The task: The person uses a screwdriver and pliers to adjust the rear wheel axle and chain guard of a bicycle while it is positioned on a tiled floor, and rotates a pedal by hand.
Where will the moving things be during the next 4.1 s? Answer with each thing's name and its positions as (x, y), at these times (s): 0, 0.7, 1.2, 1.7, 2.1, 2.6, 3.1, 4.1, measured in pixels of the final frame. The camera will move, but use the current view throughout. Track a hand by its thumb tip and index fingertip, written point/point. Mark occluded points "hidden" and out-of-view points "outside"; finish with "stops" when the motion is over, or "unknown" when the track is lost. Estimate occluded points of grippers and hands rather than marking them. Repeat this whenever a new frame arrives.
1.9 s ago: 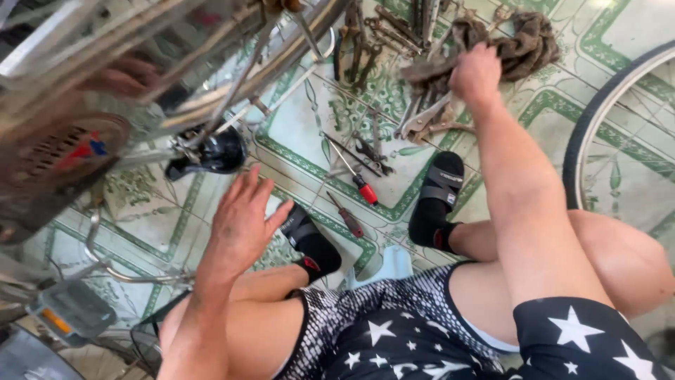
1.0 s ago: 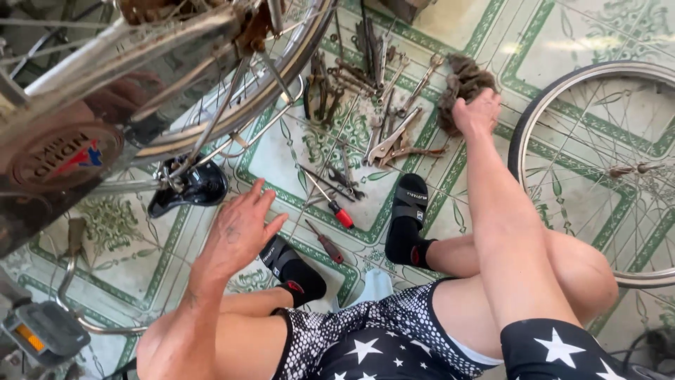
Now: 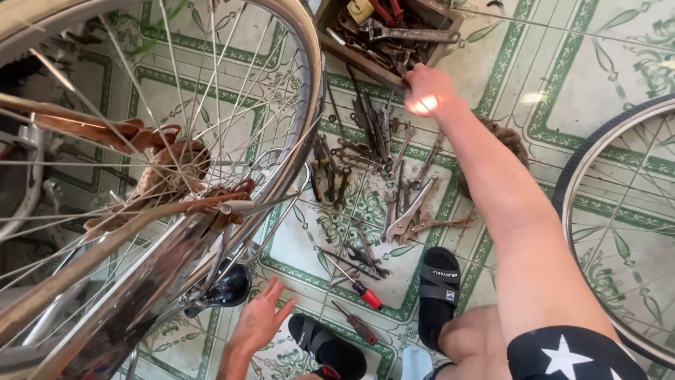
wooden toolbox: (388, 34) (395, 60) (425, 85) stops
large adjustable wrench: (409, 35) (409, 35) (411, 88) outside outside outside outside (235, 260)
left hand: (293, 302)/(280, 285) (294, 302)/(281, 285) (310, 291)/(297, 270) (423, 304)/(416, 273) (396, 337)/(407, 325) (355, 315)/(336, 297) (338, 331)/(292, 316) (238, 281)/(237, 269)
right hand: (411, 94)/(406, 82) (403, 92)/(413, 82) (443, 59)/(461, 74) (397, 285)/(448, 273) (396, 321)/(395, 308) (344, 301)/(351, 282) (318, 318)/(311, 301) (228, 248)/(226, 245)

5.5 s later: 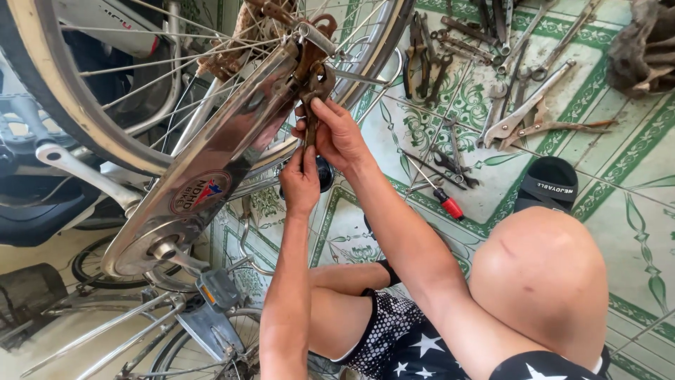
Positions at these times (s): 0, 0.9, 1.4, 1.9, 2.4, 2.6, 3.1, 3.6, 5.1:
large adjustable wrench: (312, 111) (315, 108) (318, 110) (316, 106) (318, 104) (318, 104) (320, 106) (323, 105) (337, 91)
left hand: (311, 149)/(313, 143) (312, 146)/(315, 147) (318, 147)/(319, 141) (321, 143)/(320, 141) (327, 143)/(324, 148) (329, 149)/(326, 157) (331, 158)/(331, 156) (332, 156)/(333, 154) (375, 120)/(367, 106)
right hand: (318, 101)/(306, 101) (324, 99)/(309, 99) (325, 100)/(312, 104) (324, 97)/(313, 101) (310, 107)/(307, 114) (302, 105)/(310, 121) (302, 109)/(305, 113) (304, 109)/(307, 111) (316, 105)/(321, 92)

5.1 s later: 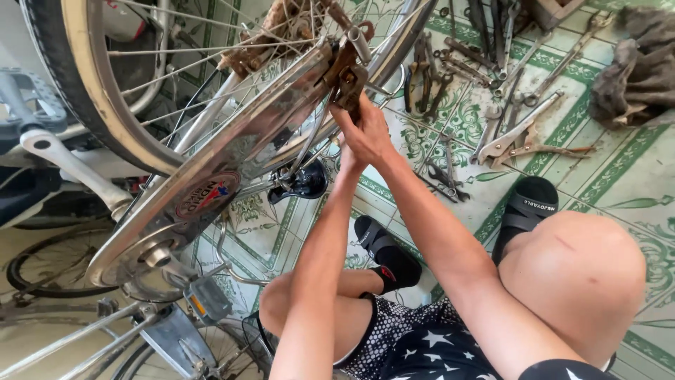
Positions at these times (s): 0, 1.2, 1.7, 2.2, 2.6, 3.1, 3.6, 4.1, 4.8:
large adjustable wrench: (349, 97) (323, 125) (331, 125) (342, 120) (338, 121) (337, 115) (333, 110) (334, 117) (342, 104)
left hand: (378, 129)/(370, 114) (314, 160)/(313, 169) (354, 177)/(356, 167) (360, 171)/(353, 154) (353, 172)/(348, 161) (349, 162)/(345, 154) (339, 142)/(339, 140) (344, 141)/(342, 129) (347, 125)/(359, 108)
right hand: (334, 109)/(339, 97) (322, 118)/(314, 137) (328, 140)/(332, 136) (342, 145)/(356, 114) (341, 142)/(353, 112) (343, 132)/(354, 102) (341, 126)/(347, 107) (327, 140)/(375, 83) (347, 115)/(369, 72)

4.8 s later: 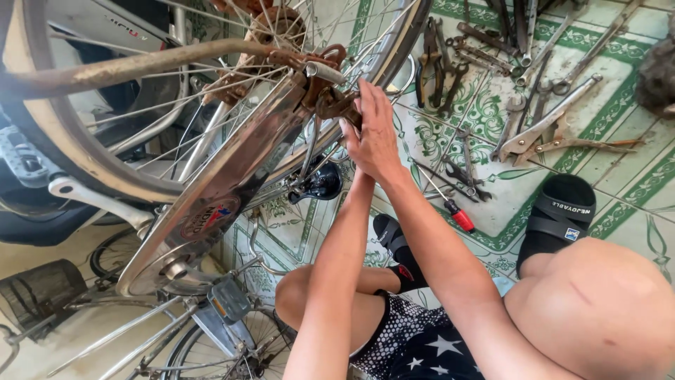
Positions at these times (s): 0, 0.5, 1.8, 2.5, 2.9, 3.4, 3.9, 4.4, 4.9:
large adjustable wrench: (343, 109) (345, 101) (321, 138) (322, 129) (335, 118) (344, 104) (345, 95) (365, 100) (338, 131)
left hand: (353, 125)/(366, 105) (357, 118)/(369, 105) (325, 183)/(324, 183) (326, 162)/(324, 163) (342, 138)/(351, 129) (369, 112)/(371, 101) (381, 120)/(376, 104) (392, 126)/(393, 108) (344, 167)/(350, 169)
right hand: (343, 126)/(361, 79) (349, 120)/(354, 92) (312, 163)/(317, 157) (314, 153)/(322, 141) (330, 142)/(337, 127) (343, 124)/(346, 104) (339, 121)/(344, 100) (355, 126)/(359, 107) (326, 158)/(331, 152)

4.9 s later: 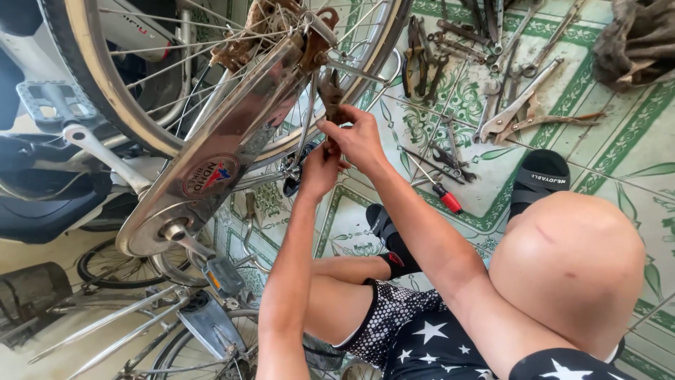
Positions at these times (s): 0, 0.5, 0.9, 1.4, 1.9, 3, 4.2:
large adjustable wrench: (332, 106) (319, 104) (320, 100) (324, 95) (339, 92) (526, 92) (496, 117)
left hand: (337, 145)/(343, 149) (314, 149)/(317, 152) (321, 141)/(322, 143) (343, 136)/(342, 133) (354, 130)/(364, 113) (362, 216)/(353, 191) (350, 215)/(339, 188)
right hand: (321, 123)/(326, 121) (302, 116)/(309, 123) (308, 114)/(314, 114) (317, 113)/(325, 100) (333, 102)/(338, 85) (511, 87)/(526, 72) (348, 113)/(350, 113)

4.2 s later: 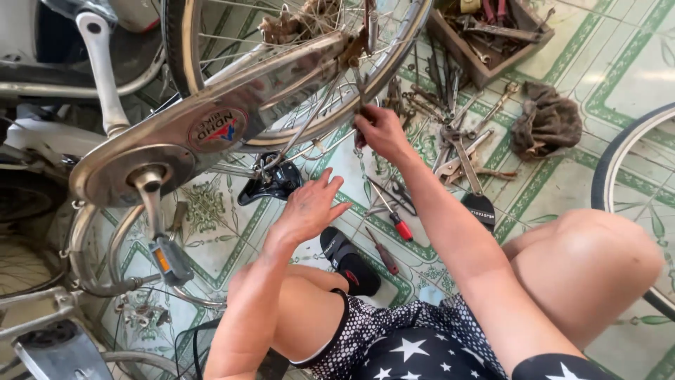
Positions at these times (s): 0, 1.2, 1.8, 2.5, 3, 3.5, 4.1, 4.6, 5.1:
slim steel spanner: (361, 93) (350, 76) (350, 78) (360, 69) (365, 78) (359, 72) (370, 80) (361, 82) (350, 84)
left hand: (349, 205)/(341, 179) (347, 198)/(338, 171) (355, 195)/(347, 169) (350, 188)/(341, 161) (121, 155)/(99, 142) (15, 160)/(58, 162) (32, 157)/(74, 168) (25, 164)/(57, 168) (25, 172)/(60, 177)
right hand: (358, 118)/(356, 121) (338, 83)/(338, 98) (341, 91)/(344, 97) (352, 86)/(355, 89) (358, 94)/(356, 98) (353, 90)/(359, 93) (366, 92)/(367, 95) (348, 98)/(345, 102) (336, 96)/(330, 107)

